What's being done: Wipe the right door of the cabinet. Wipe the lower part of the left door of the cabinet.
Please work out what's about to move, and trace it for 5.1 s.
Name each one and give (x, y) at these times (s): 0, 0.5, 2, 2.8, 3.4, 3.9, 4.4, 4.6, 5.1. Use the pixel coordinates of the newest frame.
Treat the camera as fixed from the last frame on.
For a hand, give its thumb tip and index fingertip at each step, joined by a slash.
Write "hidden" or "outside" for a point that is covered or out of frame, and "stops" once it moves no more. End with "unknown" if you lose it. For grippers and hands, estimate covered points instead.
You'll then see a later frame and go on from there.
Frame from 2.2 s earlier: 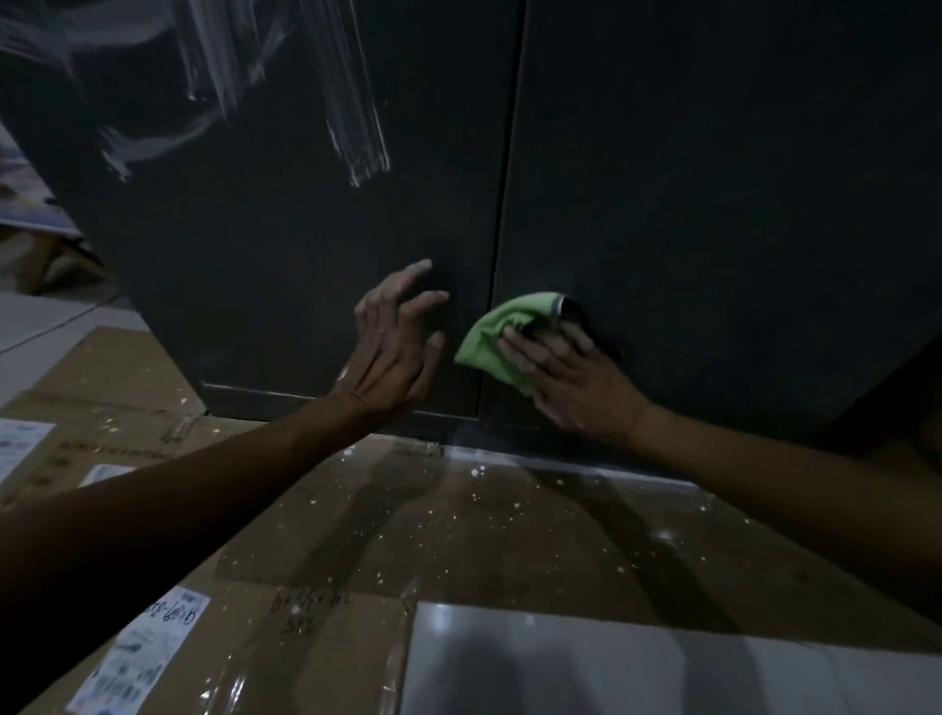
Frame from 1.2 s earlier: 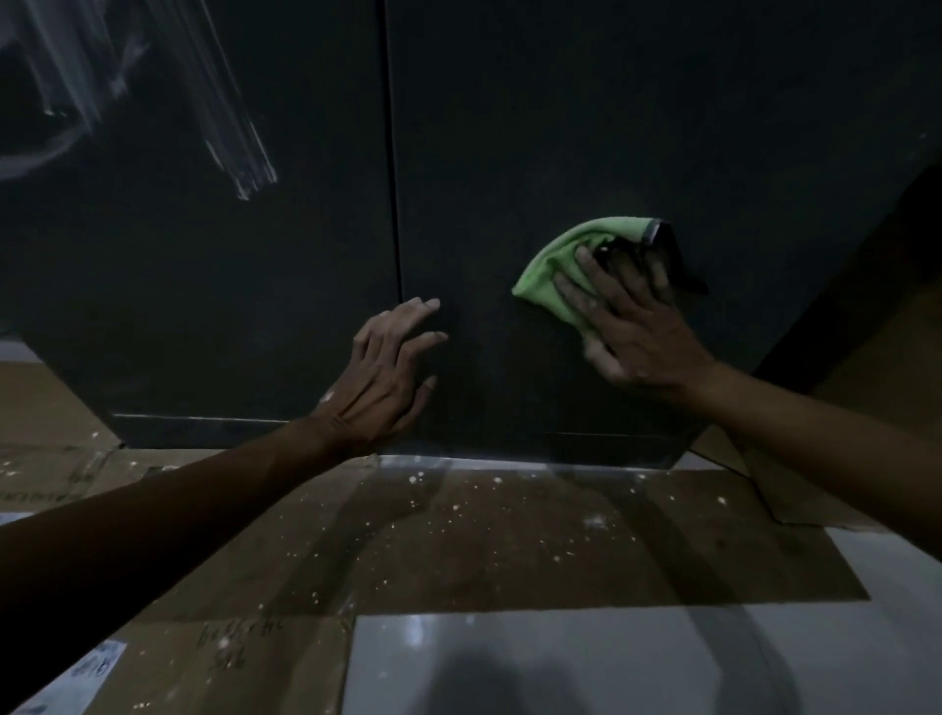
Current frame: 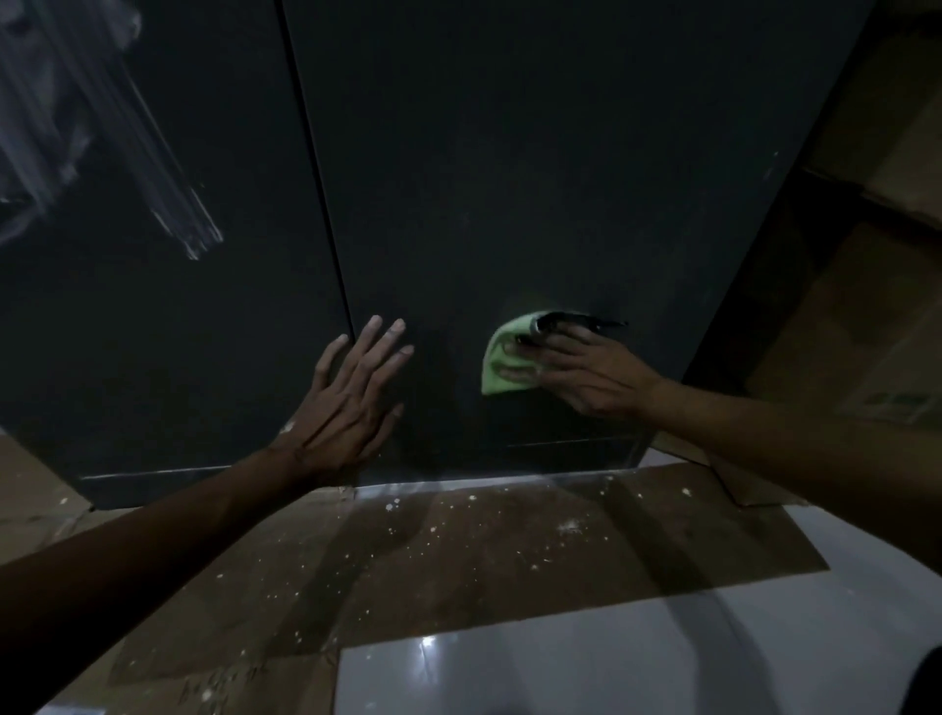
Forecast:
green microfiber cloth: (527, 348) (523, 360) (411, 227) (354, 366) (303, 405) (219, 383) (212, 348) (225, 345) (192, 317)
left hand: (397, 399)/(400, 339) (392, 405)/(393, 344) (384, 187)/(380, 178) (312, 269)/(295, 305) (284, 294)/(306, 338) (139, 259)/(193, 307) (147, 260)/(139, 270) (131, 266)/(150, 286) (132, 298)/(121, 215)
right hand: (546, 376)/(507, 359) (548, 388)/(504, 369) (444, 248)/(406, 165) (346, 284)/(329, 312) (351, 335)/(361, 325) (254, 289)/(262, 367) (248, 268)/(268, 285) (202, 231)/(292, 254) (171, 258)/(221, 226)

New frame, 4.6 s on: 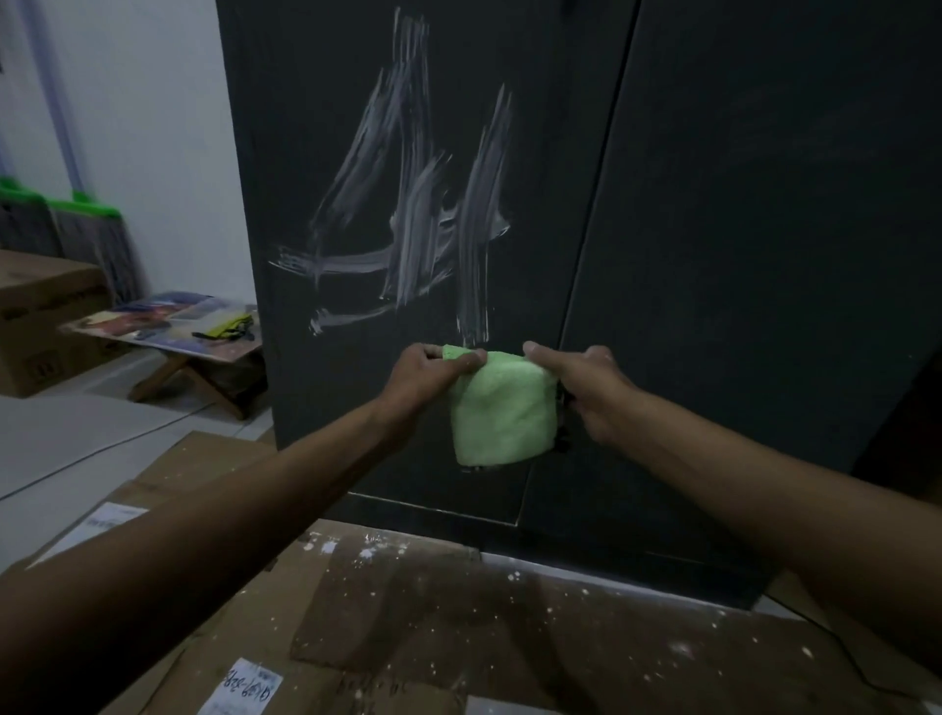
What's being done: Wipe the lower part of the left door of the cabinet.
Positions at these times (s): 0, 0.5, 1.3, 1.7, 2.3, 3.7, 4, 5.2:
green microfiber cloth: (503, 410) (510, 390) (485, 292) (455, 250) (432, 87) outside outside outside
left hand: (481, 354)/(468, 365) (490, 373)/(481, 326) (469, 268)/(469, 264) (435, 227)/(425, 218) (411, 71)/(424, 62) outside outside (444, 11)/outside
right hand: (522, 342)/(545, 360) (526, 358)/(533, 341) (495, 222)/(525, 241) (450, 196)/(491, 160) (451, 70)/(464, 26) outside outside outside

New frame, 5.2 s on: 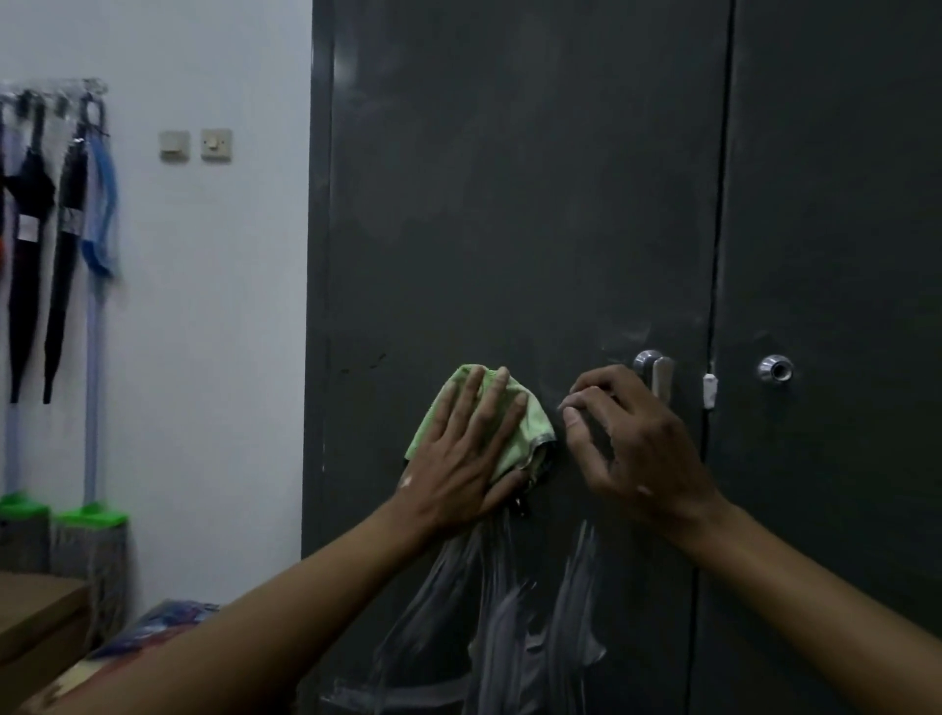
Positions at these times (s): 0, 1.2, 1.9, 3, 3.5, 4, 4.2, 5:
green microfiber cloth: (480, 427) (647, 294) (543, 418) (535, 461) (513, 489) (554, 549) (511, 607) (490, 580)
left hand: (521, 465)/(515, 393) (639, 340)/(706, 317) (580, 468)/(595, 407) (570, 509)/(581, 448) (548, 523)/(554, 468) (587, 601)/(608, 547) (528, 660)/(563, 607) (522, 616)/(541, 557)
right hand: (573, 410)/(572, 411) (643, 477)/(634, 483) (607, 506)/(605, 508) (628, 517)/(633, 478) (677, 500)/(708, 420) (697, 534)/(735, 464) (682, 554)/(711, 478) (655, 569)/(675, 501)

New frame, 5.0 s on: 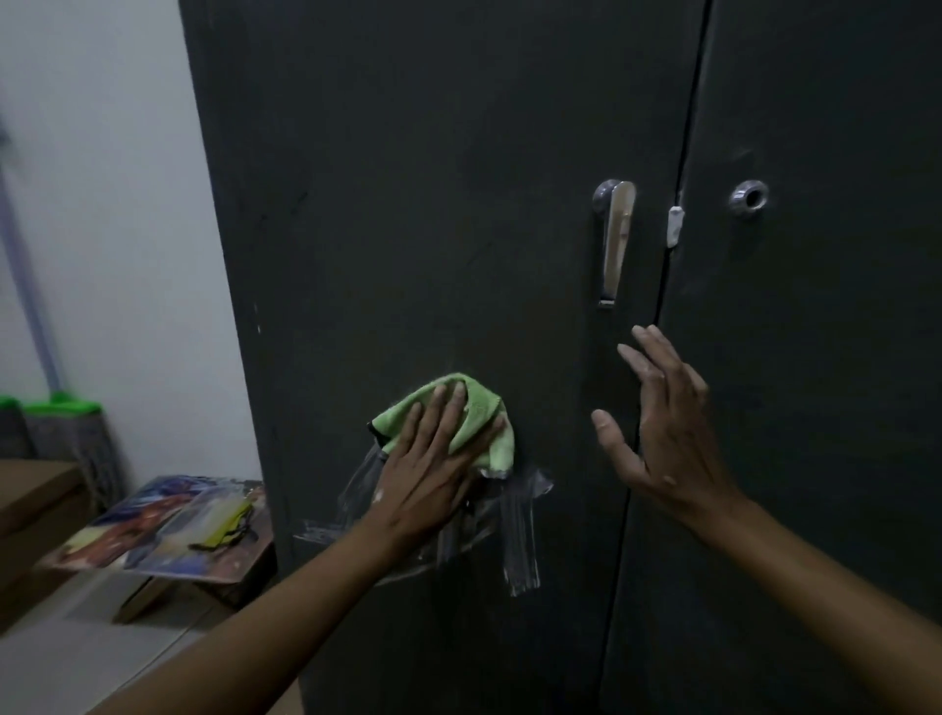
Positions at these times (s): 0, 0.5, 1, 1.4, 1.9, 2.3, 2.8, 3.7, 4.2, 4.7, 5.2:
green microfiber cloth: (445, 431) (428, 330) (432, 330) (428, 405) (406, 508) (409, 511) (407, 505) (387, 430) (428, 294) (515, 424) (316, 416)
left hand: (476, 461)/(494, 407) (481, 355)/(476, 301) (472, 345)/(456, 284) (470, 419)/(459, 366) (441, 515)/(431, 472) (444, 512)/(427, 469) (443, 506)/(425, 463) (427, 442)/(407, 393) (492, 321)/(464, 251) (541, 460)/(554, 403) (351, 395)/(300, 360)
right hand: (600, 408)/(628, 345) (572, 445)/(592, 389) (562, 454)/(577, 407) (577, 446)/(604, 404) (556, 525)/(586, 484) (567, 512)/(598, 483) (567, 526)/(596, 487) (516, 471)/(545, 425) (560, 442)/(588, 406) (594, 452)/(616, 420) (591, 455)/(610, 424)

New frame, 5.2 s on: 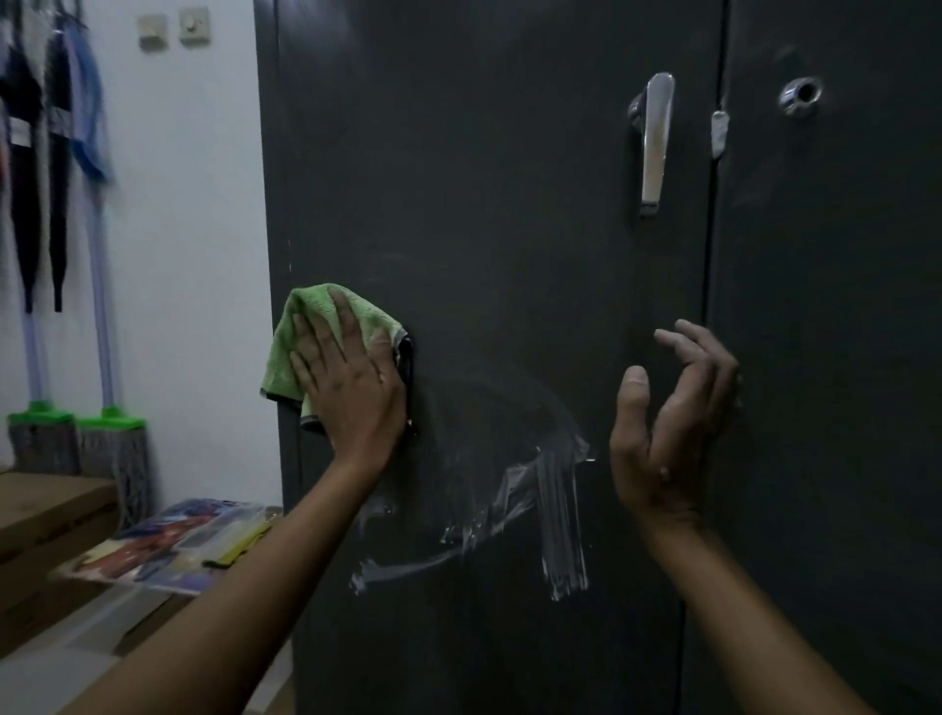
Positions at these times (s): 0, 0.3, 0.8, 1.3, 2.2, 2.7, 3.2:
green microfiber cloth: (337, 357) (484, 387) (487, 427) (328, 460) (623, 497) (624, 399) (574, 545)
left hand: (374, 334)/(326, 297) (538, 406)/(526, 350) (531, 450)/(523, 392) (376, 459)/(346, 412) (669, 531)/(672, 488) (685, 432)/(690, 373) (594, 591)/(600, 564)
right hand: (642, 373)/(662, 341) (653, 363)/(673, 335) (627, 379)/(645, 351) (629, 387)/(644, 359) (760, 390)/(755, 365) (796, 392)/(787, 366) (724, 397)/(716, 370)

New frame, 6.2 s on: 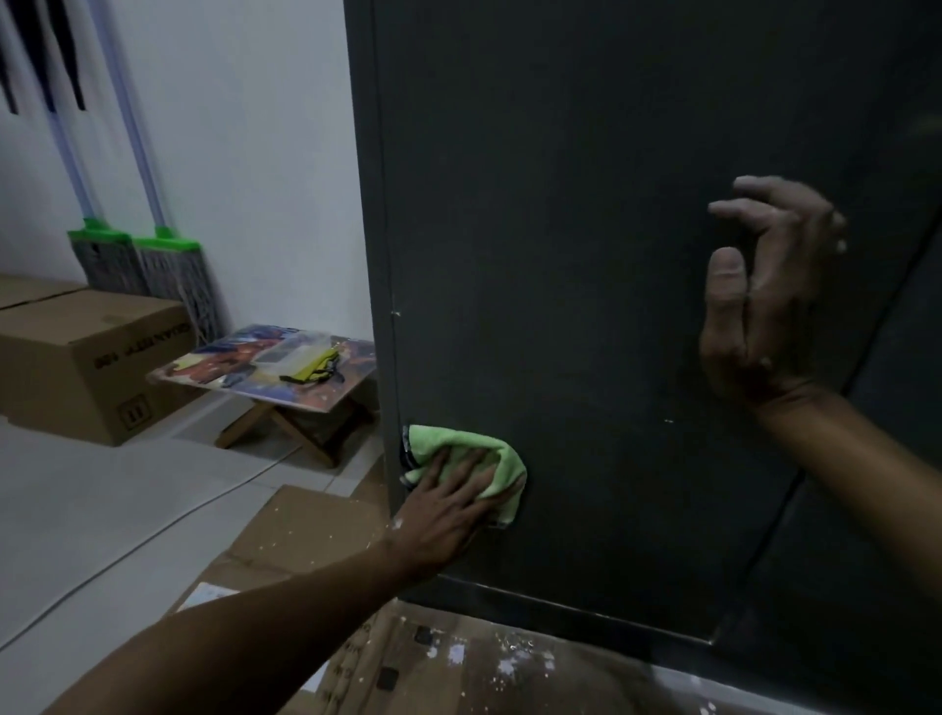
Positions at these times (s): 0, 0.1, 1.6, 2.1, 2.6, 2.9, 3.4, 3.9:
green microfiber cloth: hidden hidden hidden (451, 387) (541, 287) (600, 495) (641, 300) (655, 553)

